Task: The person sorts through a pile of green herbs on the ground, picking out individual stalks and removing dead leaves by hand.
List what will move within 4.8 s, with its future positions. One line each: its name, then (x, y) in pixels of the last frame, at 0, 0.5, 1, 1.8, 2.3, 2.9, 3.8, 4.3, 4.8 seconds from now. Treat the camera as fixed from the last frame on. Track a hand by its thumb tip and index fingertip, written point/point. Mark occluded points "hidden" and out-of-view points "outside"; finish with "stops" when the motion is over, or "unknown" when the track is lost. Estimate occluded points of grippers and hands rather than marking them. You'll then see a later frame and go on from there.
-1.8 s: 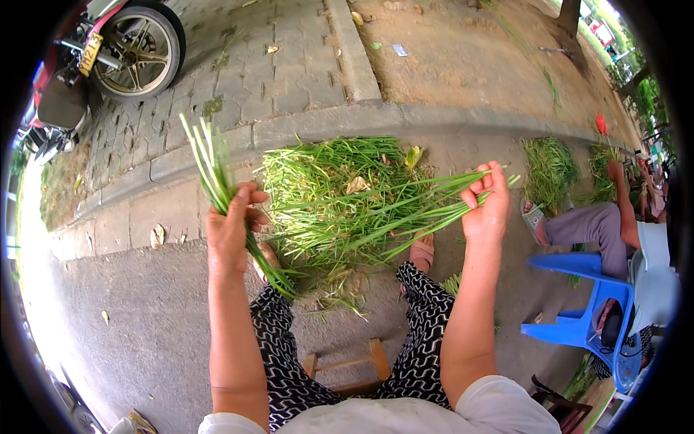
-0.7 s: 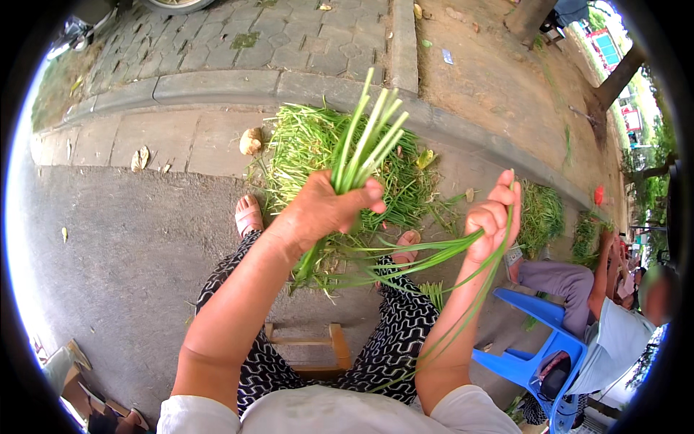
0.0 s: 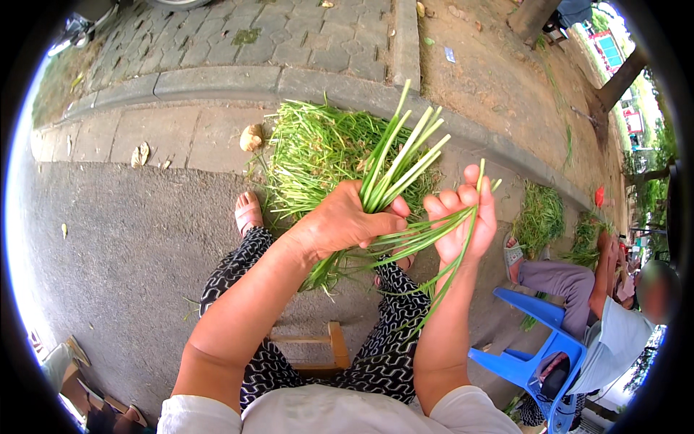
bunch of green chives: (369, 204) (348, 187) (347, 181) (362, 208) (360, 201) (361, 204) (323, 168) (327, 181) (338, 185)
bunch of green chives: (439, 230) (430, 237) (430, 242) (420, 243) (416, 243) (414, 252) (415, 238) (420, 235) (423, 216)
left hand: (406, 225)/(403, 216) (387, 201)/(380, 192) (375, 187)/(370, 181) (395, 239)/(391, 226) (390, 226)/(385, 215) (398, 224)/(398, 218) (346, 178)/(333, 179) (364, 196)/(360, 194) (367, 198)/(358, 194)
right hand: (485, 179)/(473, 165) (462, 183)/(442, 171) (450, 198)/(429, 191) (433, 201)/(407, 201) (435, 194)/(402, 189) (437, 187)/(391, 179) (441, 193)/(421, 182) (414, 197)/(400, 209) (431, 186)/(415, 175)

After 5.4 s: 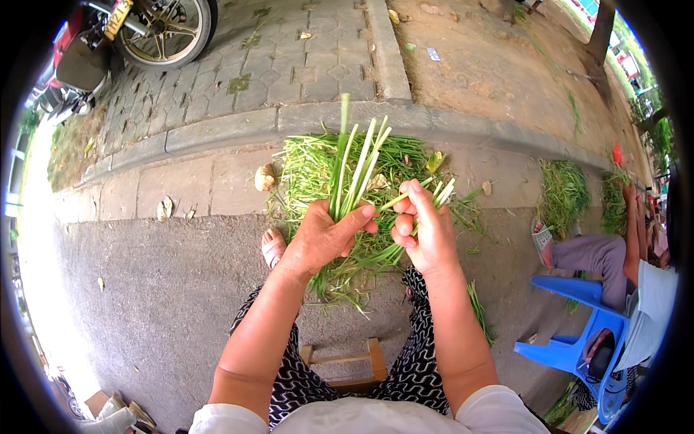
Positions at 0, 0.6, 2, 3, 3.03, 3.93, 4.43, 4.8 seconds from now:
bunch of green chives: (338, 213) (319, 201) (316, 204) (340, 199) (329, 197) (224, 197) (345, 214) (347, 219)
bunch of green chives: (412, 230) (430, 230) (437, 214) (422, 227) (428, 226) (451, 224) (414, 221) (414, 228)
left hand: (374, 211)/(371, 218) (350, 193)/(352, 197) (342, 187)/(349, 183) (356, 191)/(366, 198) (346, 183)/(357, 191) (222, 157)/(237, 155) (377, 214)/(375, 209) (380, 223)/(378, 226)
right hand: (420, 180)/(401, 195) (452, 174)/(430, 182) (505, 178)/(492, 181) (449, 174)/(437, 185) (461, 171)/(449, 181) (529, 183)/(521, 180) (435, 173)/(421, 183) (447, 166)/(429, 180)

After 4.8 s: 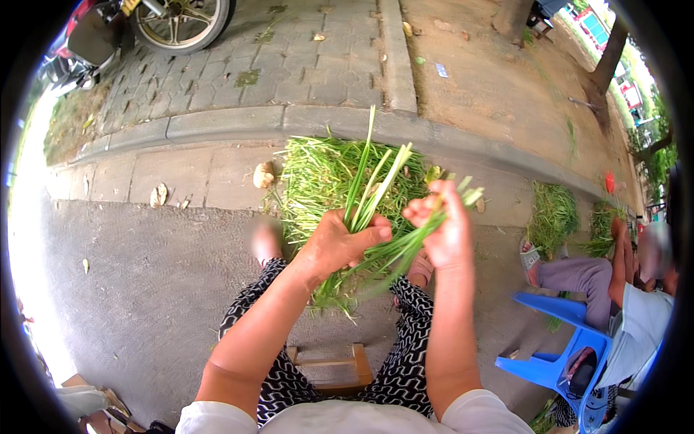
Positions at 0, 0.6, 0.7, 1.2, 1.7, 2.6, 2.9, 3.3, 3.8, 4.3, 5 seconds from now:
bunch of green chives: (354, 222) (365, 227) (362, 222) (310, 191) (274, 183) (366, 225) (371, 225) (370, 225) (371, 224) (371, 220) (363, 222)
bunch of green chives: (418, 237) (413, 235) (415, 236) (427, 227) (437, 242) (423, 239) (421, 238) (421, 236) (411, 240) (409, 244) (405, 249)
left hand: (387, 229)/(383, 231) (390, 226)/(393, 234) (388, 220)/(394, 231) (327, 171)/(340, 182) (296, 159)/(304, 168) (403, 242)/(400, 234) (404, 243)/(399, 235) (398, 235)/(394, 230) (398, 230)/(387, 227) (394, 230)/(388, 222) (398, 234)/(395, 233)
right hand: (454, 181)/(435, 192) (413, 193)/(410, 201) (422, 189)/(414, 198) (477, 184)/(467, 182) (500, 187)/(490, 186) (463, 181)/(455, 186) (449, 182)/(441, 191) (424, 193)/(420, 200) (413, 198)/(413, 204) (416, 196)/(417, 203) (412, 200)/(411, 206)

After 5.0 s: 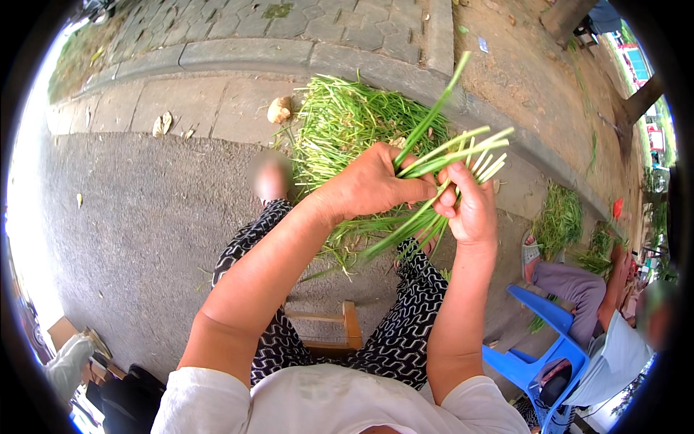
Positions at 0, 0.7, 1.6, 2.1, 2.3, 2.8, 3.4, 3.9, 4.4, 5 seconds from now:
bunch of green chives: (397, 170) (382, 151) (340, 142) (381, 158) (383, 161) (402, 168) (384, 146) (323, 115) (378, 152) (343, 130)
bunch of green chives: (436, 210) (445, 205) (463, 217) (444, 204) (448, 203) (439, 199) (433, 202) (448, 206) (443, 204) (449, 204)
left hand: (435, 192)/(430, 191) (413, 165)/(407, 170) (383, 152)/(373, 160) (411, 154)/(418, 172) (419, 163)/(420, 175) (442, 182)/(437, 172) (422, 153)/(417, 156) (359, 116)/(353, 111) (415, 166)/(408, 165) (371, 140)/(362, 119)
right hand: (454, 159)/(450, 165) (445, 168)/(441, 177) (493, 168)/(481, 170) (474, 163)/(456, 158) (477, 162)/(464, 156) (464, 155)/(446, 159) (449, 157)/(432, 163) (456, 162)/(448, 166) (459, 158)/(452, 158) (463, 161)/(458, 159)

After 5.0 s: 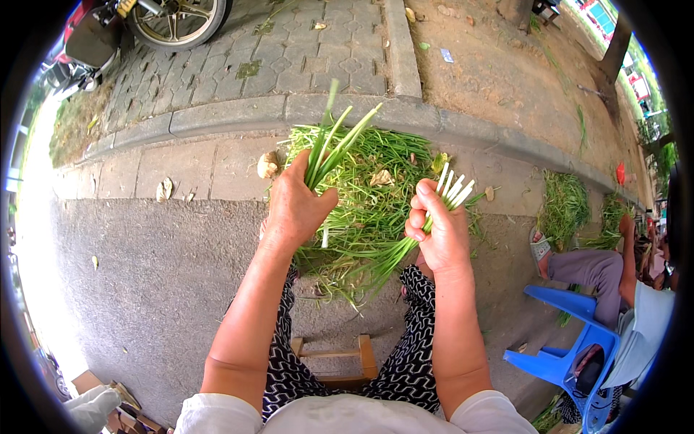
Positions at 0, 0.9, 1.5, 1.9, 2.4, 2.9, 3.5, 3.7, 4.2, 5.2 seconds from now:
bunch of green chives: (310, 182) (360, 204) (318, 176) (317, 175) (377, 215) (373, 216) (366, 207) (359, 200) (369, 199) (373, 202)
bunch of green chives: (419, 230) (415, 227) (437, 222) (446, 221) (426, 229) (427, 228) (425, 229) (417, 225) (410, 219) (426, 233)
left hand: (336, 187)/(326, 169) (389, 203)/(388, 206) (338, 168)/(341, 169) (343, 168)/(346, 170) (414, 228)/(410, 222) (408, 225)/(404, 226) (393, 208)/(390, 212) (385, 200)/(381, 203) (385, 204)/(388, 202) (387, 203)/(393, 206)
right hand: (423, 187)/(421, 185) (427, 181)/(423, 180) (489, 176)/(481, 174) (501, 176)/(490, 173) (450, 176)/(436, 185) (446, 178)/(436, 189) (426, 185)/(417, 197) (414, 187)/(407, 199) (406, 180)/(395, 200) (448, 180)/(439, 184)

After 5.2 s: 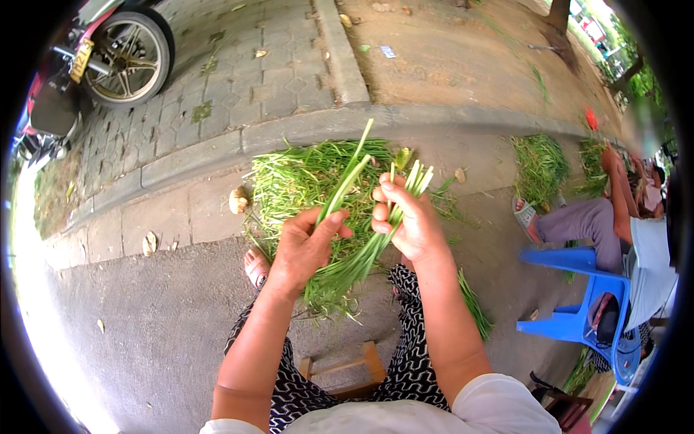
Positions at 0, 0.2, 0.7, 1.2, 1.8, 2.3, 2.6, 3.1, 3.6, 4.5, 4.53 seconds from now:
bunch of green chives: (325, 217) (329, 222) (330, 220) (332, 219) (330, 216) (246, 195) (185, 207) (191, 211) (312, 211) (329, 223) (329, 223)
bunch of green chives: (382, 234) (375, 238) (381, 237) (386, 231) (375, 238) (410, 215) (416, 206) (402, 209) (398, 210) (388, 211) (388, 211)
left hand: (337, 215)/(346, 216) (344, 221)/(351, 220) (346, 216)/(355, 221) (346, 216)/(356, 226) (343, 214)/(354, 224) (257, 189)/(268, 189) (188, 191)/(199, 184) (188, 191)/(203, 183) (325, 204)/(337, 213) (354, 215)/(356, 214) (355, 215)/(356, 215)
right hand: (390, 177)/(384, 184) (381, 180)/(376, 183) (387, 182)/(384, 182) (404, 171)/(398, 181) (387, 178)/(379, 184) (466, 159)/(459, 167) (494, 168)/(486, 169) (485, 166)/(476, 169) (450, 159)/(443, 163) (422, 162)/(415, 164) (422, 162)/(414, 164)

